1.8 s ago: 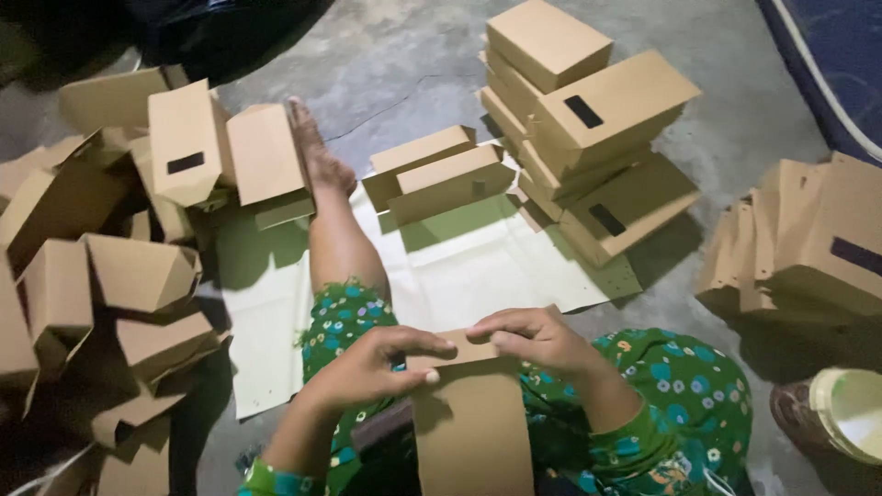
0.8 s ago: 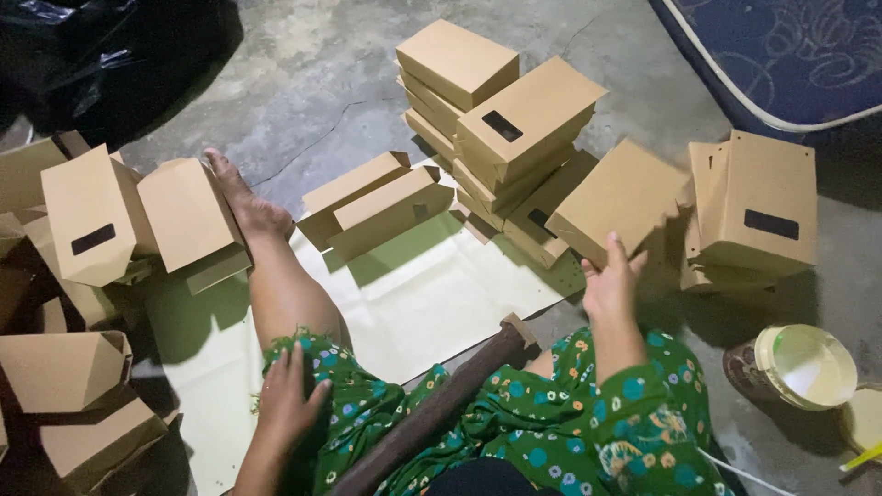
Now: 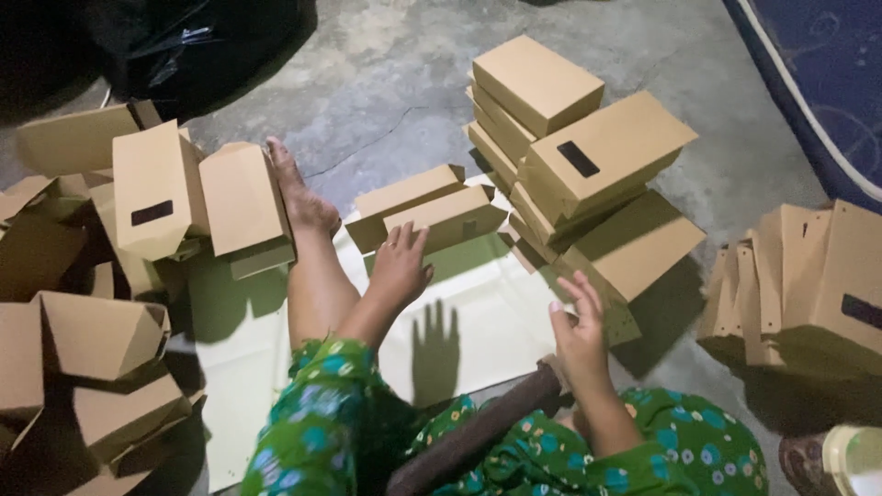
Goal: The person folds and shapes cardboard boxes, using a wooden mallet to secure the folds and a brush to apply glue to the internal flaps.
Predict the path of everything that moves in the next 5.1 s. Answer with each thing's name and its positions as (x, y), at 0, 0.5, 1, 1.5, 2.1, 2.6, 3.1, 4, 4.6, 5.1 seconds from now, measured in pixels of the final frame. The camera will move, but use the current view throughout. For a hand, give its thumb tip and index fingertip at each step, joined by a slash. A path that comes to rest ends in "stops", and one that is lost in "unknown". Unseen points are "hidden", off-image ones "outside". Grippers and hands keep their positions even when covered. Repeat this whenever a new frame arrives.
brown cardboard box: (442, 220) (464, 236) (460, 396) outside outside (326, 492) (492, 341) (484, 367) (486, 367) (492, 359)
long dark wooden mallet: (475, 431) (475, 431) (475, 431) (475, 431) (475, 431) (475, 431) (475, 431) (475, 431) outside (585, 361)
left hand: (431, 273)/(425, 230) (423, 271)/(418, 239) (406, 435)/(362, 354) outside outside (255, 401)/(282, 383) (415, 309)/(437, 319) (453, 387)/(455, 332) (459, 386)/(451, 338) (461, 382)/(455, 331)
right hand: (553, 305)/(559, 281) (544, 303)/(548, 276) (503, 415)/(505, 316) outside/(363, 495) (373, 486)/(372, 426) (472, 396)/(438, 438) (514, 354)/(508, 313) (529, 387)/(521, 322) outside/(437, 486) (554, 348)/(572, 297)

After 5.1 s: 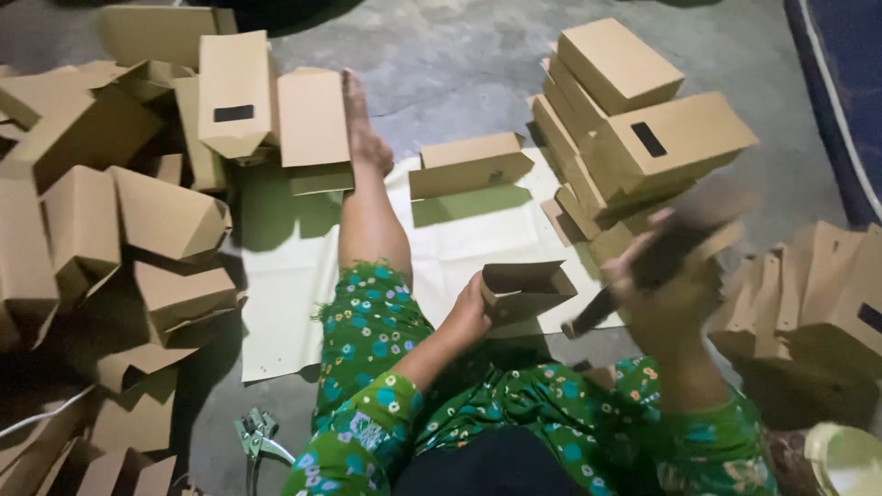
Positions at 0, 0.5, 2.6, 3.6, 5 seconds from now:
long dark wooden mallet: (659, 258) (666, 208) (566, 278) (561, 288) (634, 289)
right hand: (605, 273)/(634, 226) (667, 150)/(774, 108) (528, 252)/(548, 237) (507, 266)/(544, 238) (648, 250)/(675, 236)

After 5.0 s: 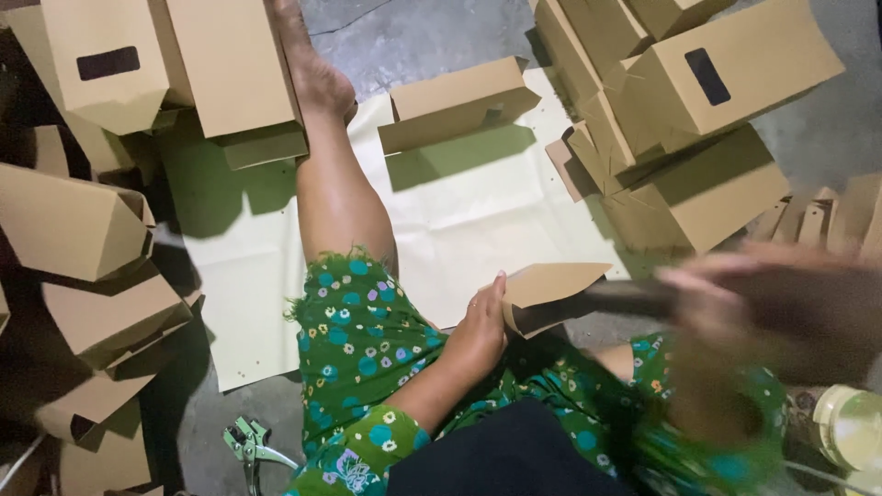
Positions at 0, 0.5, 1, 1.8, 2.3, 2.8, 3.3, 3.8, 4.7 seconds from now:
brown cardboard box: (549, 296) (547, 295) (543, 295) (531, 297) (527, 287) (532, 311) (532, 306) (536, 305) (533, 314)
long dark wooden mallet: (689, 303) (693, 308) (695, 320) (605, 272) (607, 288) (669, 322) (636, 288) (597, 321) (650, 301)
left hand: (497, 329)/(501, 278) (499, 329)/(498, 277) (498, 333)/(500, 274) (497, 327)/(496, 275) (485, 322)/(480, 280) (502, 347)/(500, 297) (493, 344)/(502, 297) (491, 342)/(493, 293) (491, 345)/(494, 295)
right hand: (728, 276)/(779, 268) (774, 315)/(812, 296) (812, 341)/(809, 299) (573, 276)/(645, 224) (679, 310)/(647, 243) (715, 353)/(758, 292) (641, 260)/(701, 242) (576, 299)/(632, 282) (660, 271)/(715, 251)

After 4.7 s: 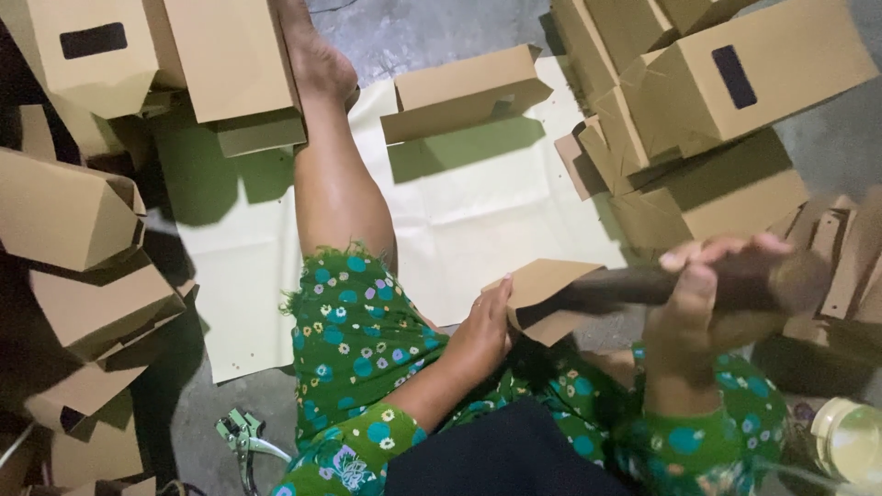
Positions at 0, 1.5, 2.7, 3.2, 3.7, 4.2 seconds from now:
long dark wooden mallet: (682, 289) (615, 315) (637, 273) (626, 295) (766, 328) outside
left hand: (503, 331)/(510, 280) (505, 325)/(503, 272) (513, 295)/(525, 285) (510, 326)/(506, 265) (519, 323)/(513, 267) (517, 341)/(521, 280)
right hand: (695, 259)/(756, 240) (662, 313)/(659, 280) (656, 245)/(688, 231) (689, 283)/(677, 248) (852, 363)/(859, 285) outside

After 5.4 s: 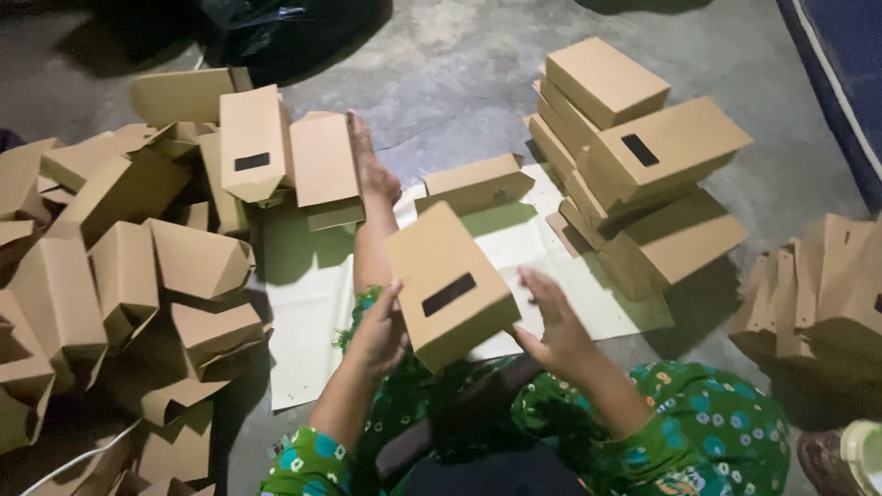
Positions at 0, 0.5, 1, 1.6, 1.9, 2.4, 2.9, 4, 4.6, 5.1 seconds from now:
brown cardboard box: (449, 287) (529, 332) (528, 343) (524, 367) (545, 347) (767, 232) (726, 228) stops
brown cardboard box: (475, 183) (475, 183) (475, 183) (475, 183) (475, 183) (475, 183) (475, 183) (537, 295) (452, 353) (459, 367)
left hand: (399, 275)/(425, 279) (481, 315)/(471, 267) (496, 332)/(485, 284) (492, 330)/(488, 288) (506, 341)/(501, 291) (400, 312)/(400, 317) (454, 247)/(444, 215) (506, 321)/(483, 269) (435, 384)/(426, 337) (427, 371)/(427, 355)
right hand: (513, 333)/(513, 281) (559, 329)/(598, 278) (589, 325)/(591, 306) (579, 345)/(576, 328) (602, 359)/(608, 336) (738, 306)/(765, 287) (672, 301)/(690, 282) (583, 307)/(593, 232) (484, 373)/(470, 327) (479, 349)/(482, 322)

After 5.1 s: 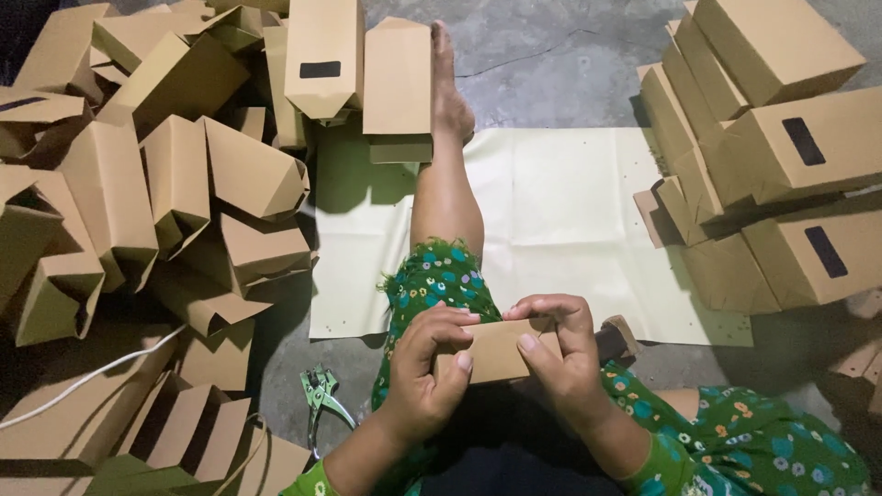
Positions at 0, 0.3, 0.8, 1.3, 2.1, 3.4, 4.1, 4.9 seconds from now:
brown cardboard box: (496, 351) (529, 364) (592, 359) (577, 305) (594, 310) (597, 300) (589, 298) (586, 301)
long dark wooden mallet: (611, 342) (611, 342) (611, 342) (611, 342) (611, 342) (748, 290) (809, 254) (671, 274)
left hand: (466, 357)/(468, 338) (513, 430)/(515, 385) (581, 448)/(577, 397) (514, 204)/(533, 210) (538, 306)/(531, 282) (544, 331)/(556, 278) (548, 335)/(556, 279) (556, 333)/(572, 317)
right hand: (526, 340)/(535, 311) (574, 354)/(590, 309) (707, 413)/(680, 301) (650, 331)/(624, 329) (635, 324)/(627, 286) (679, 322)/(729, 286) (706, 246)/(826, 222) (627, 269)/(679, 251)

